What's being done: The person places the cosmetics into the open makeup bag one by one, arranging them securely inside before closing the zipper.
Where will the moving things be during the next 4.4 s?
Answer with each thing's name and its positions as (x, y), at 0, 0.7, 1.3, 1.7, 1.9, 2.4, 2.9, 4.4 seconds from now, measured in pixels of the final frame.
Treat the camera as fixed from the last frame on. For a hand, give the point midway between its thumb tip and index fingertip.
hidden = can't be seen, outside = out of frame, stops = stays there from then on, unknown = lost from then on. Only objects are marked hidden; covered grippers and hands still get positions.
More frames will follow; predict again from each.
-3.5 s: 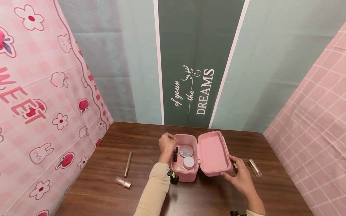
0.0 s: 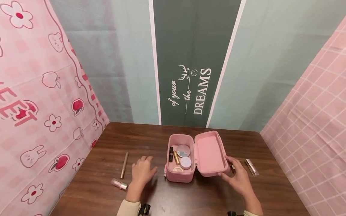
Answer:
clear pink lip gloss tube: (119, 184) (119, 184) hidden hidden hidden (120, 178) (119, 176) (135, 165)
left hand: (157, 165) (146, 168) (131, 171) (123, 176) (121, 178) (119, 181) (119, 177) (137, 165)

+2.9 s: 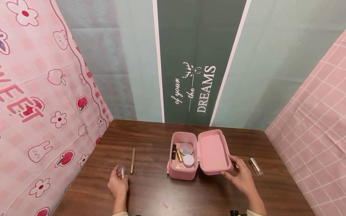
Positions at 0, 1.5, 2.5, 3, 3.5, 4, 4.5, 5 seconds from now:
clear pink lip gloss tube: (122, 172) (138, 162) (146, 151) (150, 147) (153, 144) (160, 141) (164, 139) (170, 137)
left hand: (123, 173) (140, 162) (148, 150) (153, 147) (156, 144) (163, 141) (167, 138) (174, 135)

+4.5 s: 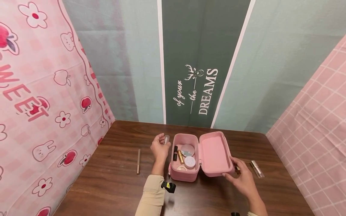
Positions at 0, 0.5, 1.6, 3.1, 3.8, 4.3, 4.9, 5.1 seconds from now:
clear pink lip gloss tube: (166, 140) (172, 138) (175, 137) (178, 157) stops
left hand: (169, 140) (176, 136) (177, 134) (180, 137) (178, 151) (168, 156) (158, 161) (155, 160)

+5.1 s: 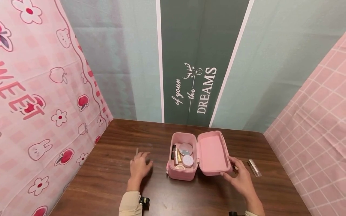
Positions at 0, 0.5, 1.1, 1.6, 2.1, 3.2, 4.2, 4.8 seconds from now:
slim brown makeup pencil: (137, 154) (137, 154) (137, 159) (137, 159) (136, 157) (141, 155) (154, 149) (164, 145)
left hand: (153, 159) (146, 157) (141, 159) (138, 159) (136, 156) (142, 155) (155, 150) (166, 145)

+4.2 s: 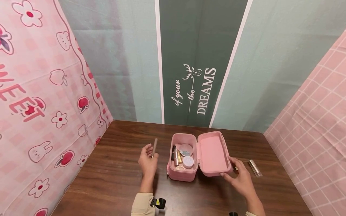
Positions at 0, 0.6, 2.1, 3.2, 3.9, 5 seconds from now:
slim brown makeup pencil: (154, 150) (164, 146) (174, 149) (177, 160) stops
left hand: (155, 151) (166, 146) (179, 146) (174, 148) (172, 152) (169, 158)
right hand: (230, 168) (230, 168) (230, 168) (233, 170) (234, 161) (227, 149)

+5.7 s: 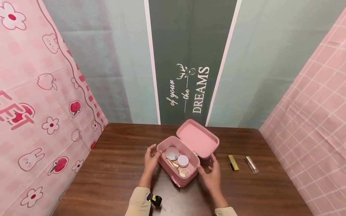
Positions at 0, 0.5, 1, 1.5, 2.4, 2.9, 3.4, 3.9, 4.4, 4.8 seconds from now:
left hand: (161, 150) (161, 151) (162, 156) (164, 165) (163, 155) (162, 155) (163, 161) (166, 168) (164, 164) (164, 160)
right hand: (209, 162) (206, 163) (207, 158) (207, 150) (207, 167) (206, 168) (209, 161) (209, 154) (210, 156) (209, 161)

